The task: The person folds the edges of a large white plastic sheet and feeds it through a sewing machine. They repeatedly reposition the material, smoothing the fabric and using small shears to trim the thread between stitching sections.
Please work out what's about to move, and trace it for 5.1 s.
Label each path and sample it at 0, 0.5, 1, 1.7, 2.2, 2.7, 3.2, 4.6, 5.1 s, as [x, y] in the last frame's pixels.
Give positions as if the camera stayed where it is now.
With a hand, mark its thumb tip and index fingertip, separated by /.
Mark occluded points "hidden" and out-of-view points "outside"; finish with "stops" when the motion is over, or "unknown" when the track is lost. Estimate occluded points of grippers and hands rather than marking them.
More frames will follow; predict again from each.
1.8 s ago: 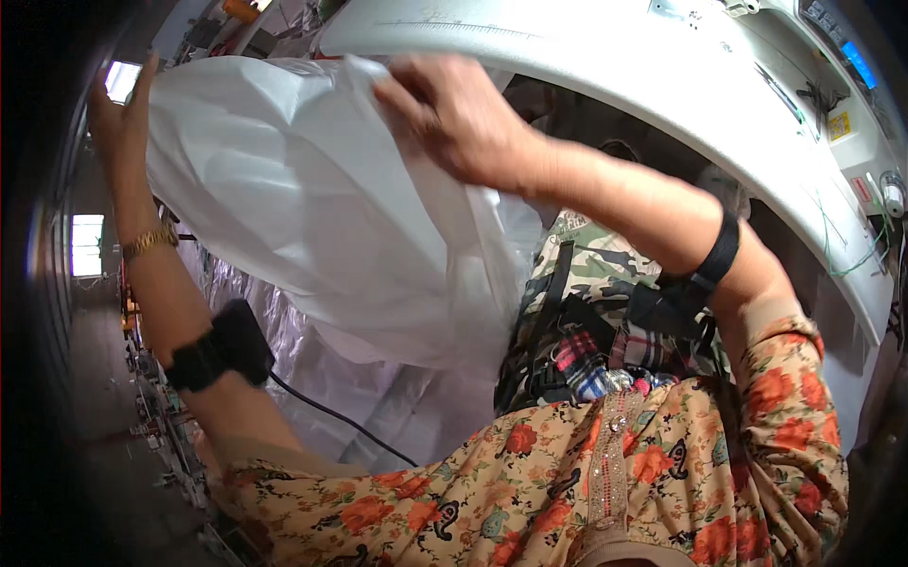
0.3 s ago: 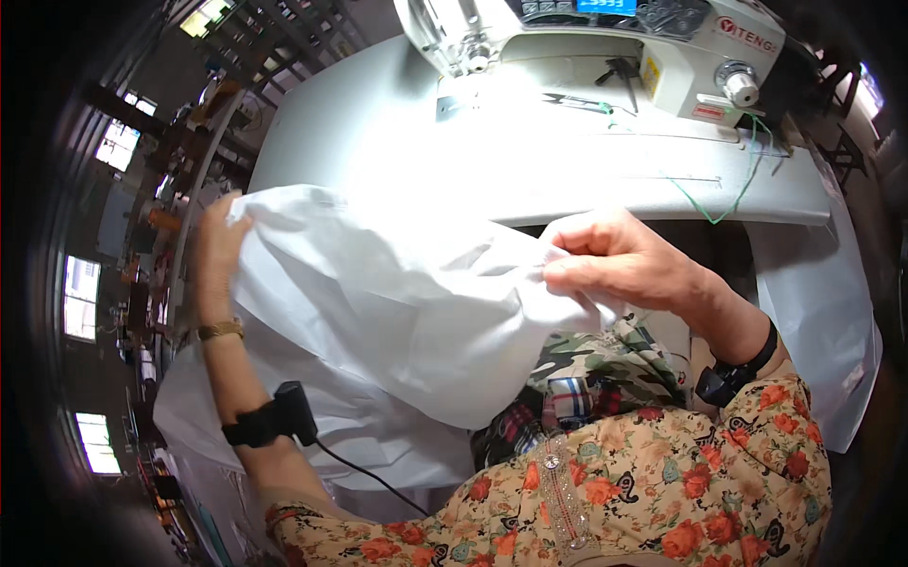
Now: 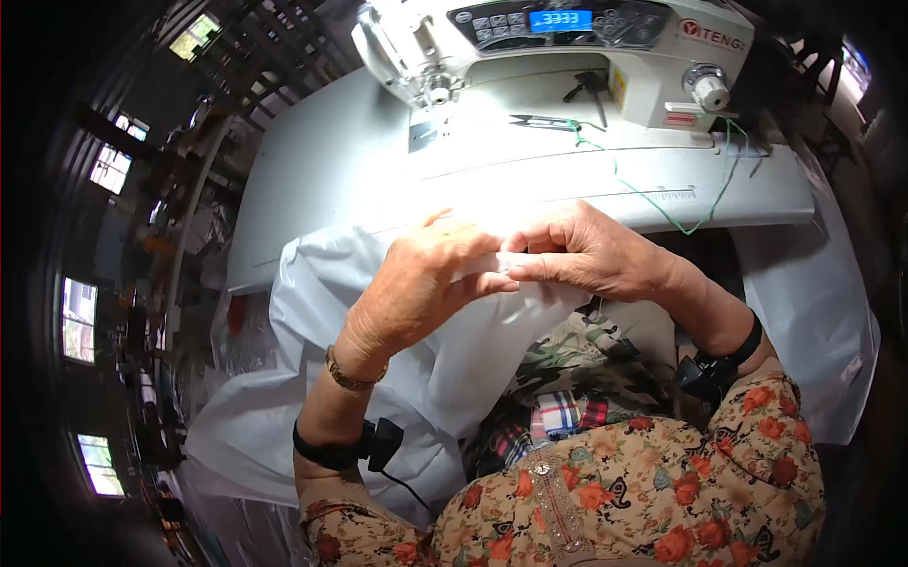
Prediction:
white plastic sheet with hemmed edge: [362, 347] [432, 349] [436, 352] [425, 359] [364, 360] [364, 364] [414, 324] [439, 317] [433, 336]
white woven plastic sheet: [812, 305] [812, 305] [812, 305] [812, 305] [812, 305] [812, 305] [812, 305] [826, 317] [785, 329]
left hand: [503, 289]/[490, 249] [511, 274]/[500, 282] [489, 237]/[480, 270] [513, 269]/[503, 290] [484, 309]/[482, 306] [469, 348]/[483, 360] [519, 350]/[522, 332] [535, 310]/[508, 312] [544, 336]/[556, 315]
right hand: [518, 272]/[520, 273] [567, 231]/[565, 241] [563, 246]/[530, 242] [553, 271]/[528, 272] [569, 306]/[561, 291] [565, 320]/[561, 315] [549, 327]/[544, 320] [765, 314]/[764, 311] [689, 424]/[707, 428]

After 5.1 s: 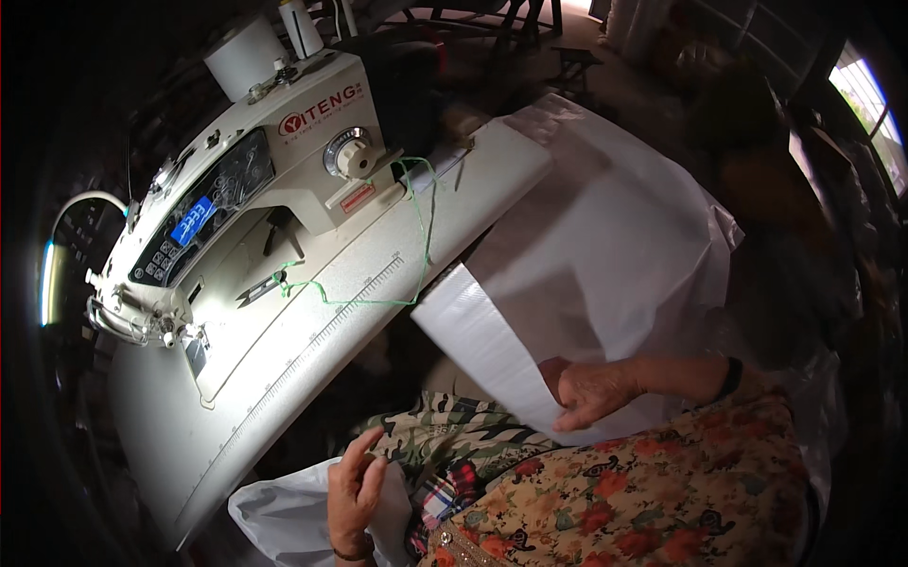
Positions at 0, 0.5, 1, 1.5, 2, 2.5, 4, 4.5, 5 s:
white plastic sheet with hemmed edge: [301, 517] [310, 529] hidden hidden outside outside [320, 445] [324, 454] [325, 474]
white woven plastic sheet: [582, 291] [543, 327] [368, 529] [359, 547] [362, 500] [261, 433] [197, 502] [196, 516] [195, 539]
left hand: [377, 461]/[375, 438] [410, 477]/[414, 456] outside/[262, 565] outside unknown
right hand: [562, 429]/[588, 412] [464, 459]/[468, 468] [419, 479]/[380, 451] [441, 380]/[413, 375] [512, 443]/[476, 424] [375, 352]/[373, 359] [306, 349]/[311, 340] [283, 337]/[285, 344] [279, 370]/[277, 375]

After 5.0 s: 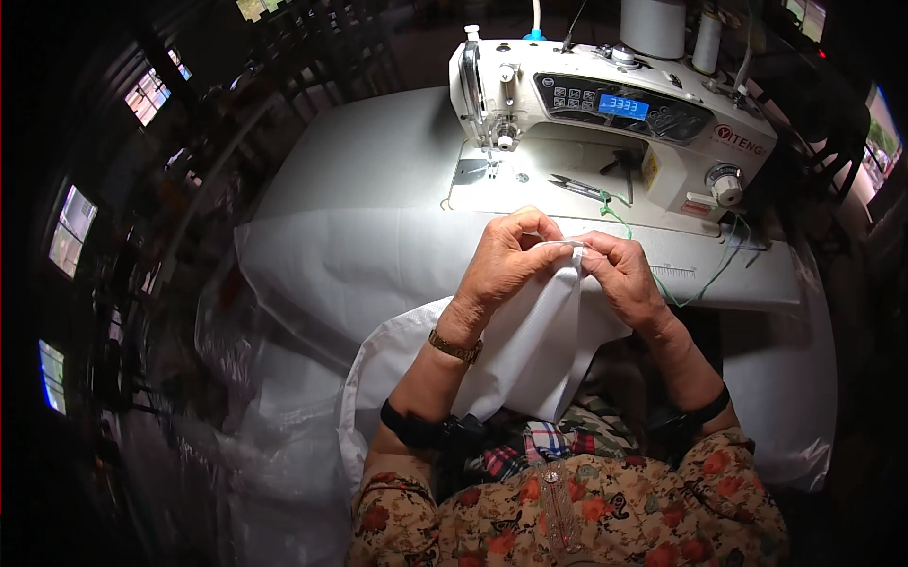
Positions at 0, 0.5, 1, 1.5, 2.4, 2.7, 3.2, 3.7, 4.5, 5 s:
white plastic sheet with hemmed edge: [518, 347] [475, 348] [440, 358] [453, 378] [415, 345] [429, 329] [422, 323] [459, 338] [441, 328] [469, 302]
white woven plastic sheet: [355, 276] [334, 273] [301, 274] [311, 272] [538, 314] [549, 302] [558, 301] [568, 328] [603, 316] [652, 302]
left hand: [569, 248]/[559, 248] [536, 256]/[524, 251] [472, 259]/[466, 245] [545, 282]/[517, 249] [456, 187]/[433, 198] [451, 184]/[433, 198] [423, 173]/[412, 183] [404, 159]/[404, 177] [400, 156]/[389, 164] [444, 139]/[417, 147]
right hand: [579, 253]/[564, 253] [581, 244]/[573, 248] [588, 243]/[582, 240] [574, 247]/[565, 243] [500, 337]/[492, 309] [451, 330]/[425, 310] [483, 334]/[489, 337] [492, 396]/[485, 379] [529, 306]/[531, 305] [558, 295]/[547, 290]

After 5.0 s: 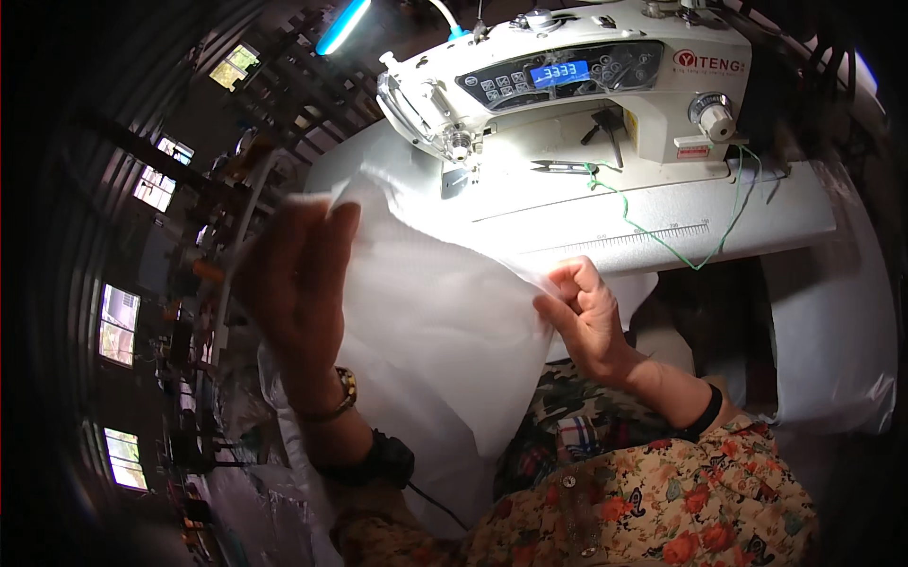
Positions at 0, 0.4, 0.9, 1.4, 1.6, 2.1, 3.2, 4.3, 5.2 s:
white plastic sheet with hemmed edge: [433, 333] [511, 366] [527, 384] [513, 396] [518, 398] [500, 372] [488, 327] [455, 329] [456, 306]
white woven plastic sheet: [617, 295] [349, 329] [371, 342] [371, 344] [378, 344] [363, 328] [361, 320] [348, 327] [335, 319]
left hand: [346, 207]/[330, 222] [501, 245]/[503, 260] [532, 276]/[531, 287] [527, 269]/[526, 294] [531, 266]/[533, 293] [488, 238]/[492, 248] [486, 190]/[486, 204] [508, 259]/[485, 217] [491, 251]/[477, 207]
right hand: [540, 297]/[536, 290] [592, 389]/[597, 390] [545, 299]/[543, 291] [546, 306]/[541, 265] [552, 314]/[539, 266] [541, 306]/[541, 265] [514, 223]/[507, 196] [499, 218]/[494, 203] [481, 222]/[482, 200]

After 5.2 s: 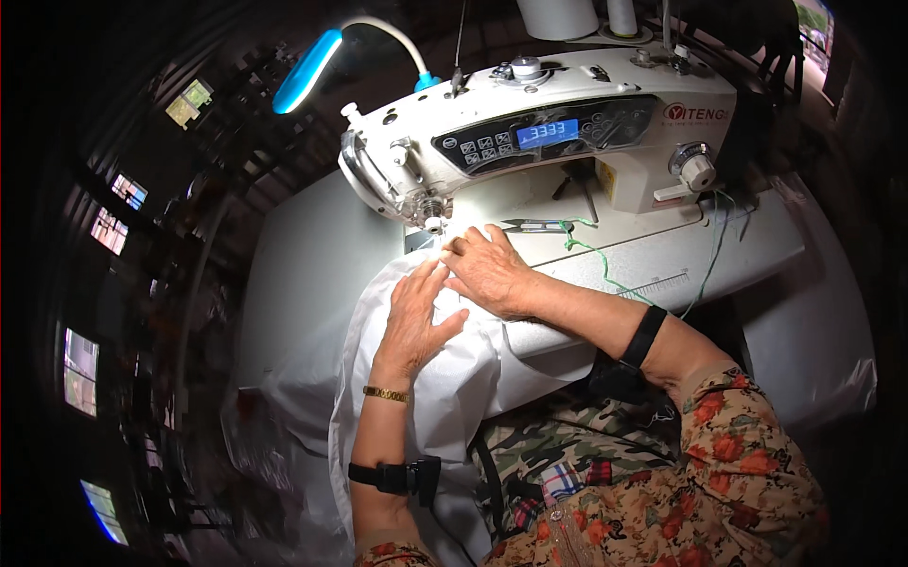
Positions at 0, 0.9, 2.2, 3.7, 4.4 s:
white plastic sheet with hemmed edge: [433, 376] [443, 366] [427, 372] [321, 417] [352, 428]
white woven plastic sheet: [305, 397] [303, 382] [298, 385] [519, 347] [519, 347]
left hand: [466, 317]/[446, 269] [454, 284]/[439, 259] [441, 297]/[439, 268] [277, 481]/[274, 472] [466, 468]/[429, 460]
right hand: [451, 285]/[450, 260] [457, 265]/[460, 258] [441, 221]/[444, 225] [464, 460]/[459, 454] [462, 426]/[466, 432]

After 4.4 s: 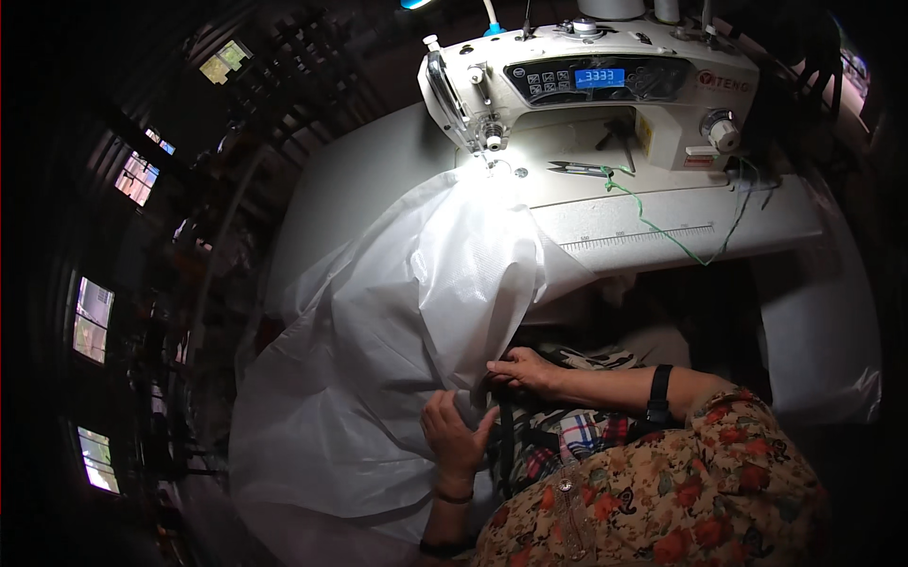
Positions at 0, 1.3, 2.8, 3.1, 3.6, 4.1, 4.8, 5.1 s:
white plastic sheet with hemmed edge: [376, 354] [394, 361] [393, 377] [387, 378] [366, 384] [387, 401] [386, 403] [357, 403]
white woven plastic sheet: [560, 269] [560, 269] [560, 269] [547, 282] [527, 344] [585, 386] [554, 393] [513, 412]
left hand: [485, 406]/[450, 391] [519, 418]/[497, 406] [503, 425]/[506, 429] [481, 426]/[486, 429] [437, 411]/[446, 407] [529, 417]/[536, 414] [521, 425]/[521, 425] [453, 423]/[453, 424]
right hand: [486, 365]/[487, 374] [514, 437]/[505, 439] [527, 456]/[530, 449] [591, 297]/[594, 302] [587, 384]/[587, 379] [587, 427]/[585, 437] [543, 508]/[549, 485] [525, 430]/[511, 391]

